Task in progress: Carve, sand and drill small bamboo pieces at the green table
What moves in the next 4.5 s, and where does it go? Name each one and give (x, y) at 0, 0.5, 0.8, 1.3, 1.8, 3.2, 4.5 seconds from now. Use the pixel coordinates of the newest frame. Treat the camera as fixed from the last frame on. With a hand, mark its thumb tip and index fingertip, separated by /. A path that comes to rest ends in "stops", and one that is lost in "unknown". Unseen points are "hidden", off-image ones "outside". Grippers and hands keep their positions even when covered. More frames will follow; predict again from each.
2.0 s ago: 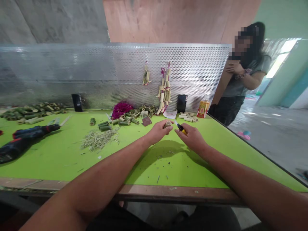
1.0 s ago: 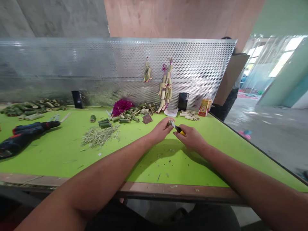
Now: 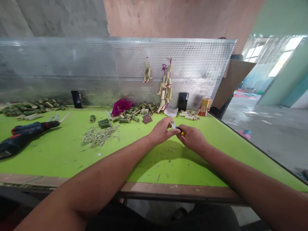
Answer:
yellow and black utility knife: (180, 131) (183, 128) (180, 130) (180, 131) (180, 133) (181, 131) (187, 125)
left hand: (180, 129)/(172, 127) (177, 127)/(169, 124) (178, 130)/(170, 125) (179, 130)/(171, 127) (179, 131)/(171, 128) (177, 131)/(176, 123) (174, 122)/(174, 121)
right hand: (176, 132)/(180, 135) (178, 129)/(182, 132) (176, 132)/(180, 136) (175, 133)/(180, 136) (176, 134)/(180, 137) (177, 133)/(181, 136) (180, 126)/(184, 130)

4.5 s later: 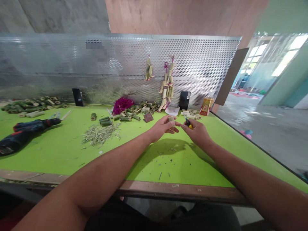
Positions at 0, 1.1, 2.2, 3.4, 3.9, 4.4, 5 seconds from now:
yellow and black utility knife: (189, 124) (190, 124) (182, 129) (183, 130) (183, 130) (185, 126) (183, 129)
left hand: (176, 121)/(176, 120) (177, 123)/(176, 119) (177, 126)/(176, 125) (184, 128)/(174, 126) (184, 128)/(173, 126) (179, 123)/(170, 125) (177, 124)/(179, 117)
right hand: (182, 125)/(186, 129) (183, 125)/(185, 128) (179, 132)/(180, 133) (180, 131)/(180, 133) (180, 130)/(181, 132) (181, 128)/(183, 130) (179, 131)/(181, 133)

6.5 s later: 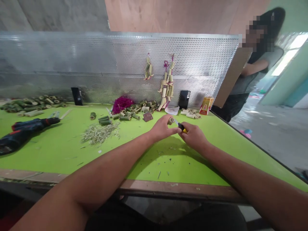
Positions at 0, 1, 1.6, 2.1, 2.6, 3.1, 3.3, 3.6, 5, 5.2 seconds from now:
left hand: (180, 129)/(172, 124) (180, 126)/(171, 126) (177, 125)/(179, 121) (177, 125)/(179, 122) (183, 128)/(175, 125) (184, 127)/(174, 125) (183, 125)/(174, 125) (179, 125)/(174, 123) (183, 126)/(173, 124) (180, 123)/(171, 124)

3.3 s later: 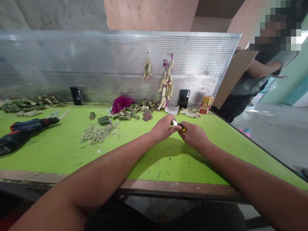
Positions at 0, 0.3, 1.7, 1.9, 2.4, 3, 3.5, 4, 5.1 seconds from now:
short bamboo piece: (173, 121) (171, 120) (172, 120) (171, 120) (169, 116) (167, 118) (171, 116) (176, 125) (173, 126)
yellow and black utility knife: (182, 128) (183, 125) (182, 128) (183, 127) (185, 124) (187, 121) (186, 124) (185, 126) (184, 126)
left hand: (183, 124)/(174, 125) (179, 124)/(174, 122) (183, 125)/(173, 123) (180, 122)/(171, 124) (174, 119)/(174, 117) (167, 111)/(172, 117) (170, 113)/(172, 116) (178, 129)/(180, 123) (178, 130)/(175, 130)

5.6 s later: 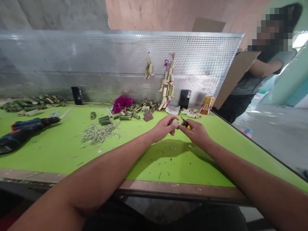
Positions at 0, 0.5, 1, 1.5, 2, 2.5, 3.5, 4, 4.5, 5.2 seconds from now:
short bamboo piece: (173, 122) (174, 122) (175, 121) (174, 122) (148, 111) (147, 116) (161, 121) (161, 122) (163, 121) (168, 123)
yellow and black utility knife: (186, 124) (184, 127) (183, 127) (185, 125) (182, 129) (185, 128) hidden hidden (207, 139) (207, 139)
brown sandpaper piece: (148, 116) (148, 116) (148, 116) (148, 116) (148, 116) (155, 117) (180, 119) (175, 131) (177, 129) (190, 118)
left hand: (179, 124)/(179, 121) (179, 124)/(180, 119) (178, 126)/(181, 119) (181, 122)/(178, 124) (151, 114)/(151, 114) (149, 119)/(149, 119) (168, 120)/(169, 119) (170, 124)/(170, 122) (170, 125)/(170, 120) (174, 128)/(172, 125)
right hand: (179, 126)/(183, 129) (178, 128)/(183, 132) (179, 129)/(182, 131) (181, 126)/(184, 128) (182, 128)/(183, 122) (184, 129)/(184, 126) (174, 117)/(175, 119) (175, 127)/(172, 123) (180, 125)/(174, 116) (183, 115)/(185, 115)

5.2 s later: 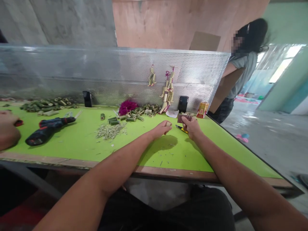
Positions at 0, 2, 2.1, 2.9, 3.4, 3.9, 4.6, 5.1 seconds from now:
short bamboo piece: (168, 124) (171, 128) (170, 126) (172, 129) (174, 129) (176, 129) (171, 129) (170, 128)
brown sandpaper piece: (183, 119) (175, 126) (179, 125) (174, 127) (179, 126) (181, 125) (179, 126) hidden
left hand: (173, 128)/(171, 126) (176, 132)/(175, 131) (175, 129)/(172, 130) (176, 135)/(175, 134) (179, 132)/(176, 132) (178, 132)/(176, 132) (176, 133)/(174, 133) (175, 131)/(173, 132)
right hand: (180, 117)/(182, 118) (174, 119)/(181, 126) (177, 118)/(183, 126) (173, 119)/(180, 127) (178, 118)/(185, 125) stops

